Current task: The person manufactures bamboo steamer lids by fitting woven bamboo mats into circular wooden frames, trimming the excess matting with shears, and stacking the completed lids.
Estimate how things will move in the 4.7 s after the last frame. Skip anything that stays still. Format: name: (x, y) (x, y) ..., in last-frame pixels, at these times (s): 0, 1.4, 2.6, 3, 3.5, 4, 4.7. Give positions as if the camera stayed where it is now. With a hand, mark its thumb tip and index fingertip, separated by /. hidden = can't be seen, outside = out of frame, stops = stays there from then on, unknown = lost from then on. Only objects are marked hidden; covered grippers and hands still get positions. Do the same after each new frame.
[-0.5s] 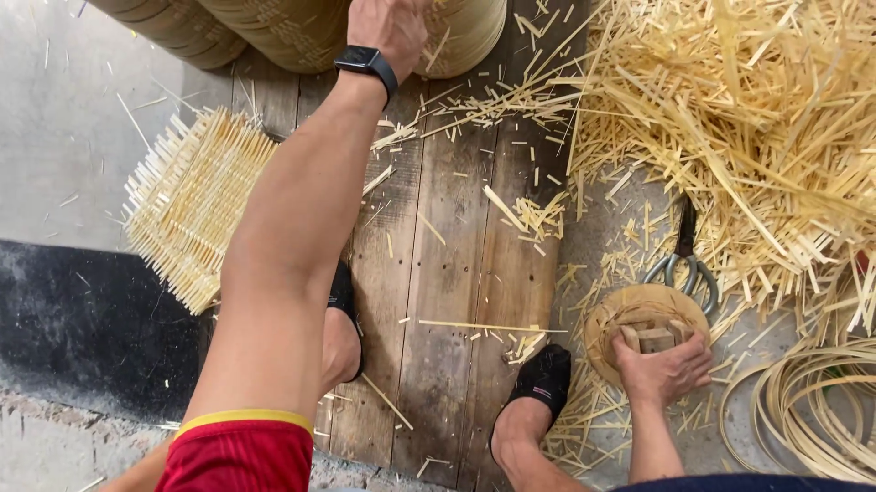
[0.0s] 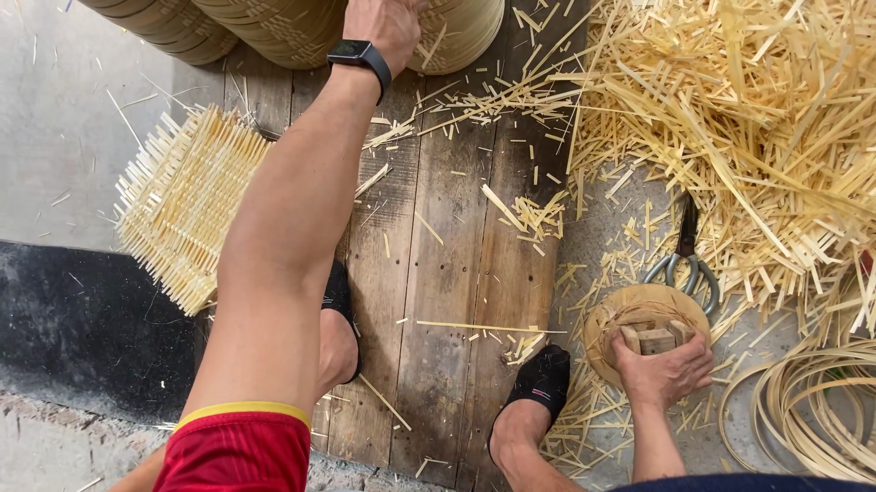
round wooden mold with handle: (646, 332) (498, 280) hidden hidden hidden hidden hidden
square woven bamboo mat: (201, 202) (224, 195) (481, 275) (475, 276) (485, 274) (485, 269) (507, 264)
left hand: (414, 2)/(417, 8) (289, 227)/(283, 201) (430, 273)/(420, 261) (453, 318)/(483, 262) (465, 339)/(508, 291) (466, 333)/(507, 288) (469, 339)/(513, 286)
right hand: (616, 340)/(700, 330) (576, 298)/(558, 297) (539, 296)/(552, 288) (540, 295)/(552, 288) (549, 301)/(559, 293) (552, 298)/(561, 290) (635, 300)/(651, 299)

